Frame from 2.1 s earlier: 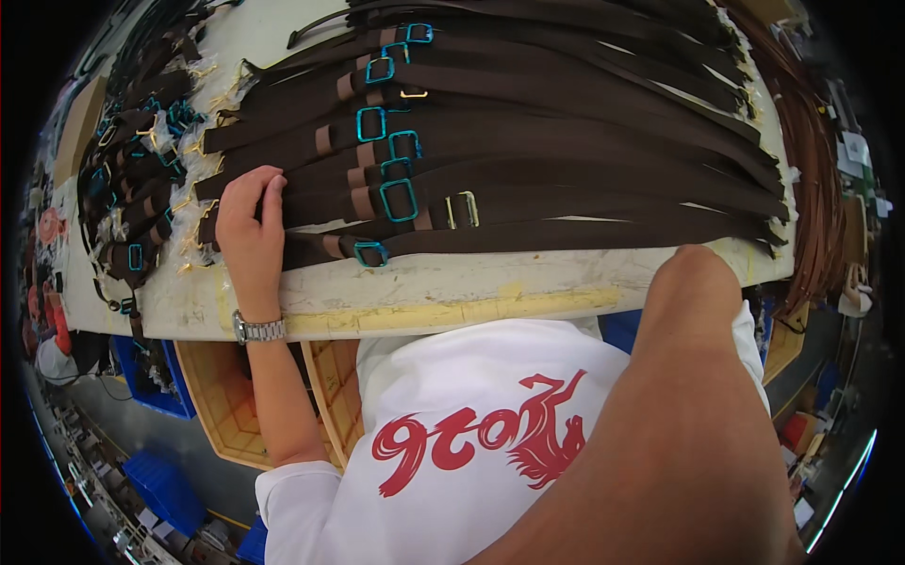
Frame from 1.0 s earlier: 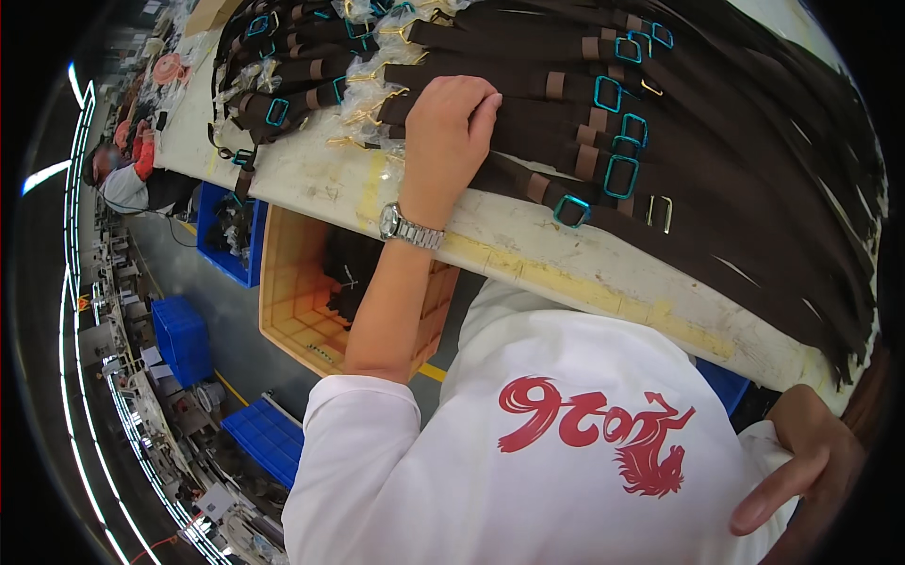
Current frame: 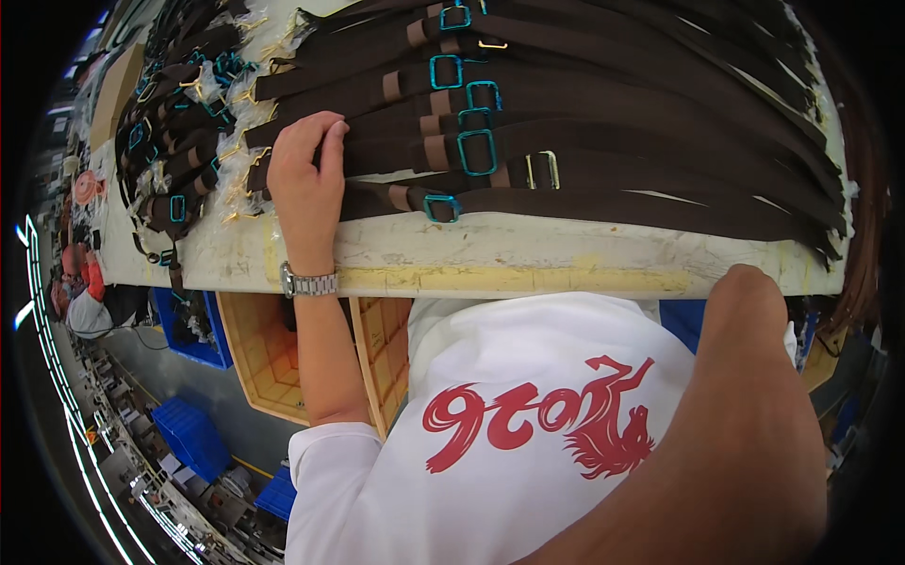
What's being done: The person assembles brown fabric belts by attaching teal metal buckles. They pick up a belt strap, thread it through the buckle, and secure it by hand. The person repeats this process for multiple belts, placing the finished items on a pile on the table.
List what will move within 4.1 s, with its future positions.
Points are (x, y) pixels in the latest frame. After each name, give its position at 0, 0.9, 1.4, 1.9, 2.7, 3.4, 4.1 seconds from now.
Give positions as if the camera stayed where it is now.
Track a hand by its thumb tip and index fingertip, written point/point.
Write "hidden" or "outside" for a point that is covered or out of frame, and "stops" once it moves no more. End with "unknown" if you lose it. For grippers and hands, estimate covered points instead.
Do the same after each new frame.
long brown fabric strap: hidden hidden hidden hidden (718, 11) hidden (715, 110)
short brown strap with teal buckle and gold clasp: hidden hidden hidden hidden hidden (170, 88) (169, 106)
left hand: (341, 119)/(341, 113) (342, 119)/(341, 116) (331, 131)/(331, 127) (339, 120)/(340, 116) (323, 119)/(325, 123) (163, 101)/(166, 80) (165, 68)/(173, 38)
right hand: (551, 444)/(529, 413) (738, 482)/(711, 459) unknown

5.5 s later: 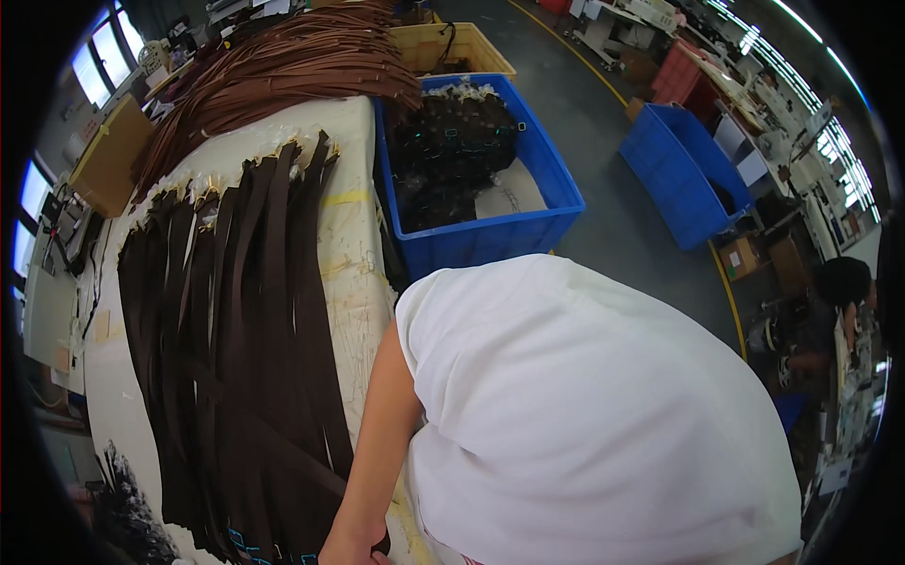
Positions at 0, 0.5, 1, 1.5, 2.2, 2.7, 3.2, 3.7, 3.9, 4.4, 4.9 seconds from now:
long brown fabric strap: (257, 428) (273, 437) (270, 425) (288, 431) (297, 429) (312, 427) (317, 418) (324, 413) (323, 405) (321, 409) (312, 412)
left hand: outside outside (387, 558)/(341, 555) outside outside/(375, 563) outside/(410, 560) (461, 562)/(418, 552) (463, 559)/(421, 553) (454, 563)/(410, 555) outside/(405, 557) outside
right hand: outside outside (374, 555)/(373, 543) (347, 539)/(385, 551) (397, 560)/(422, 556) (431, 557)/(455, 546) (433, 553)/(456, 545) (433, 552)/(456, 544) (426, 551)/(448, 543) (426, 555)/(445, 550) outside

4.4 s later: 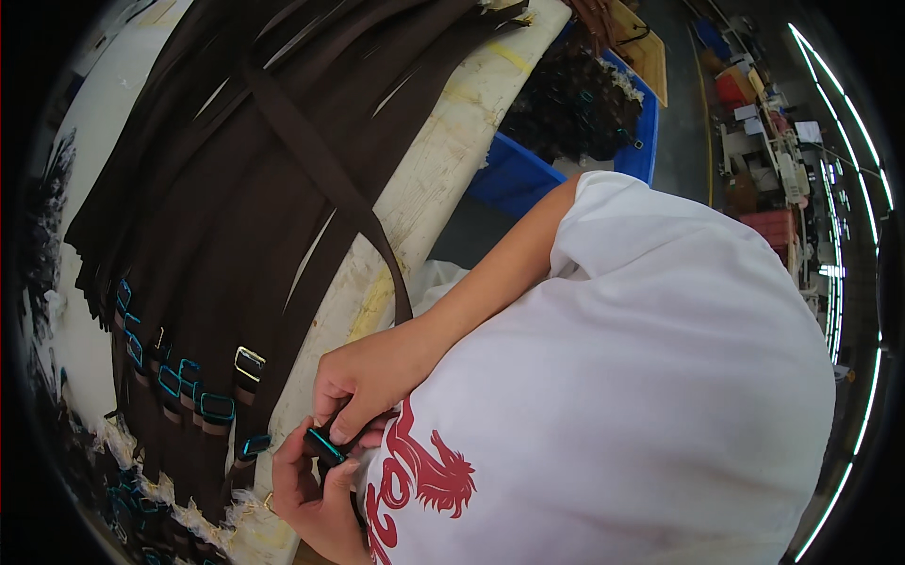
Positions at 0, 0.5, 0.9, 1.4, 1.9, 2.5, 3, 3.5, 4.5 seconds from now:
long brown fabric strap: (348, 202) (334, 199) (342, 196) (330, 210) (216, 237) (282, 270) (289, 277) (331, 240) (326, 242)
short brown strap with teal buckle and gold clasp: (322, 462) (279, 463) (295, 458) (319, 454) (216, 435) (305, 384) (330, 411) (345, 434) (343, 443)
left hand: (344, 465)/(307, 428) (292, 458)/(264, 434) (322, 447)/(305, 463) (296, 460)/(307, 486) (188, 562)/(183, 516) (302, 453)/(303, 446) (322, 464)/(323, 460) (318, 475)/(330, 482) (318, 479)/(333, 487)
right hand: (342, 443)/(364, 447) (310, 445)/(266, 442) (326, 440)/(297, 433) (322, 475)/(318, 442) (251, 481)/(184, 468) (332, 426)/(292, 408) (351, 456)/(350, 450) (351, 457)/(346, 467) (358, 478)/(314, 466)

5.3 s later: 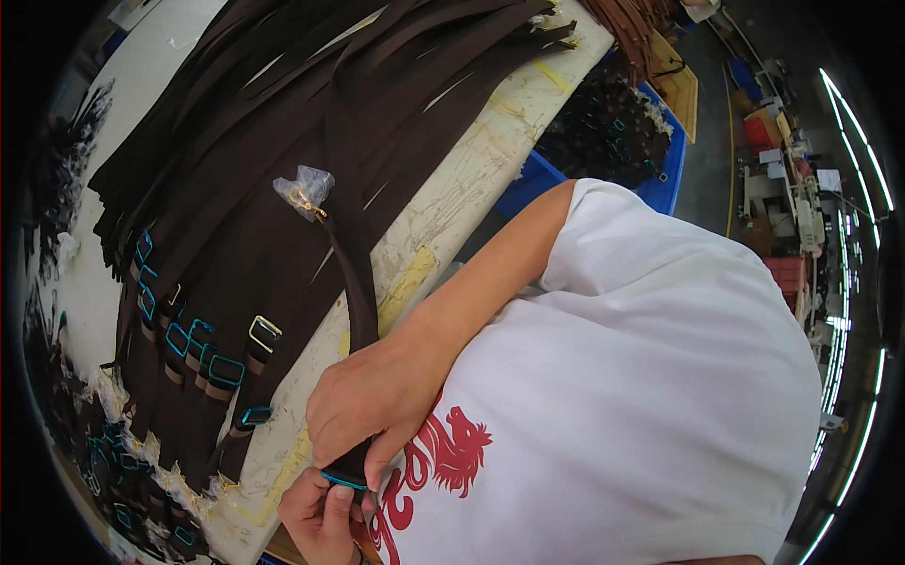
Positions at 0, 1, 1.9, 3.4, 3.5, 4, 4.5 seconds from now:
long brown fabric strap: (351, 240) (337, 277) (334, 276) (323, 299) (325, 298) (320, 324) (285, 342)
short brown strap with teal buckle and gold clasp: (351, 452) (369, 403) (368, 398) (359, 401) (360, 399) (369, 411) (326, 411)
left hand: (342, 479)/(349, 485) (354, 447)/(356, 439) (359, 440)/(360, 437) (356, 443)/(365, 438) (349, 447)/(350, 435) (364, 460)/(355, 448) (288, 473)/(292, 457)
right hand: (388, 478)/(339, 459) (387, 447)/(332, 430) (388, 443)/(338, 427) (389, 437)/(344, 418) (386, 440)/(343, 421) (405, 455)/(372, 438) (363, 439)/(322, 429)

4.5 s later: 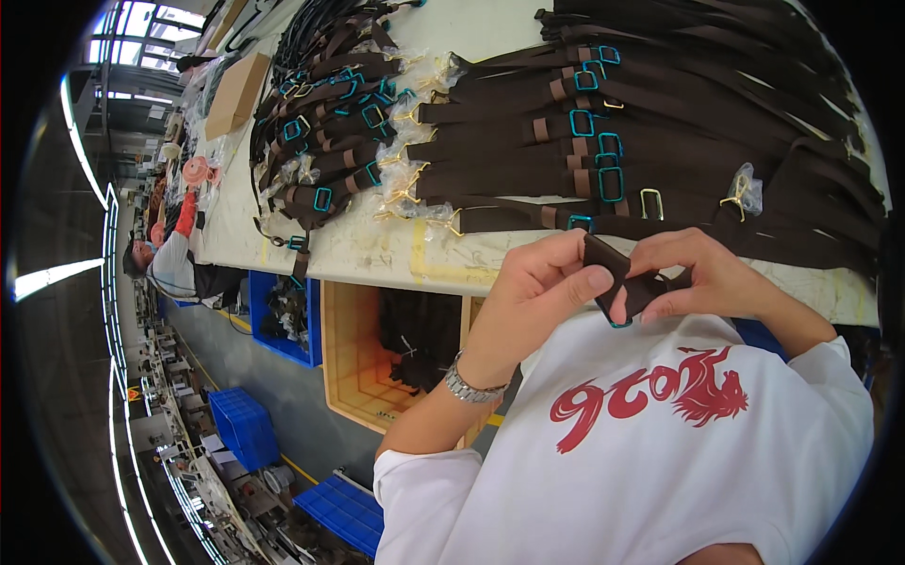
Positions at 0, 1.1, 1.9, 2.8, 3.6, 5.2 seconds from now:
long brown fabric strap: (724, 233) (766, 189) (736, 205) (727, 196) (718, 186) (729, 219)
short brown strap with teal buckle and gold clasp: (653, 288) (667, 251) (660, 222) (669, 212) (667, 200) (596, 279)
left hand: (612, 281)/(619, 278) (625, 262)/(640, 255) (643, 275)/(643, 267) (635, 274)/(625, 269) (631, 282)/(627, 271) (582, 321)/(571, 307)
right hand: (648, 331)/(626, 292) (666, 231)/(662, 206) (668, 193)/(629, 188) (638, 245)/(639, 240) (645, 198)/(631, 227) (596, 283)/(625, 350)

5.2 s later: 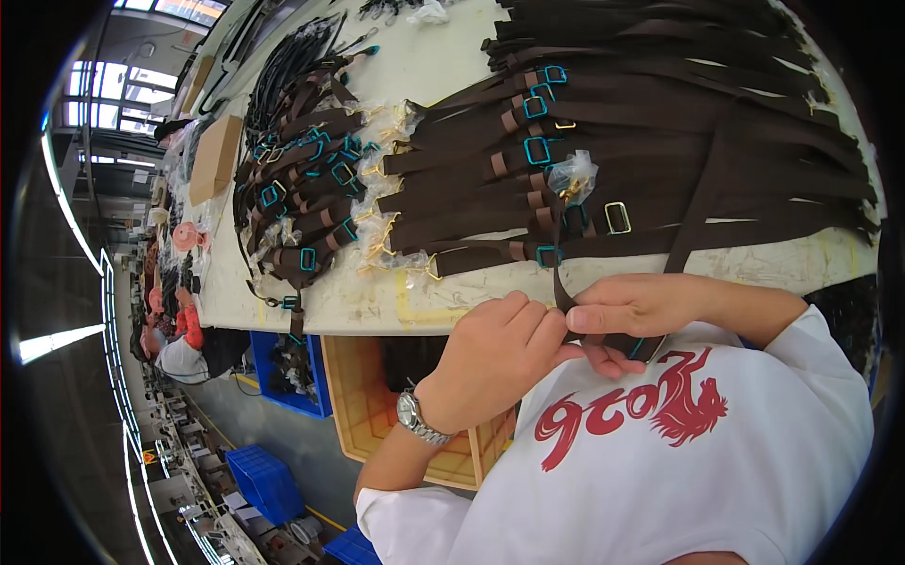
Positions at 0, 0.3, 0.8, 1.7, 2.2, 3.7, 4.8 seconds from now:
long brown fabric strap: (693, 219) (705, 197) (707, 200) (690, 198) (724, 218) (720, 185) (665, 140)
short brown strap with teal buckle and gold clasp: (568, 304) (540, 278) (569, 319) (574, 338) (568, 350) (595, 339) (492, 158)
left hand: (564, 345)/(549, 334) (511, 288)/(530, 322) (560, 315)/(535, 290) (568, 341)/(548, 339) (548, 375)/(550, 311) (567, 333)/(561, 352) (437, 169)/(429, 169)
right hand: (564, 310)/(609, 366) (605, 321)/(592, 255) (623, 337)/(607, 314) (622, 359)/(617, 348) (603, 370)/(629, 378) (640, 328)/(648, 348) (643, 44)/(639, 38)

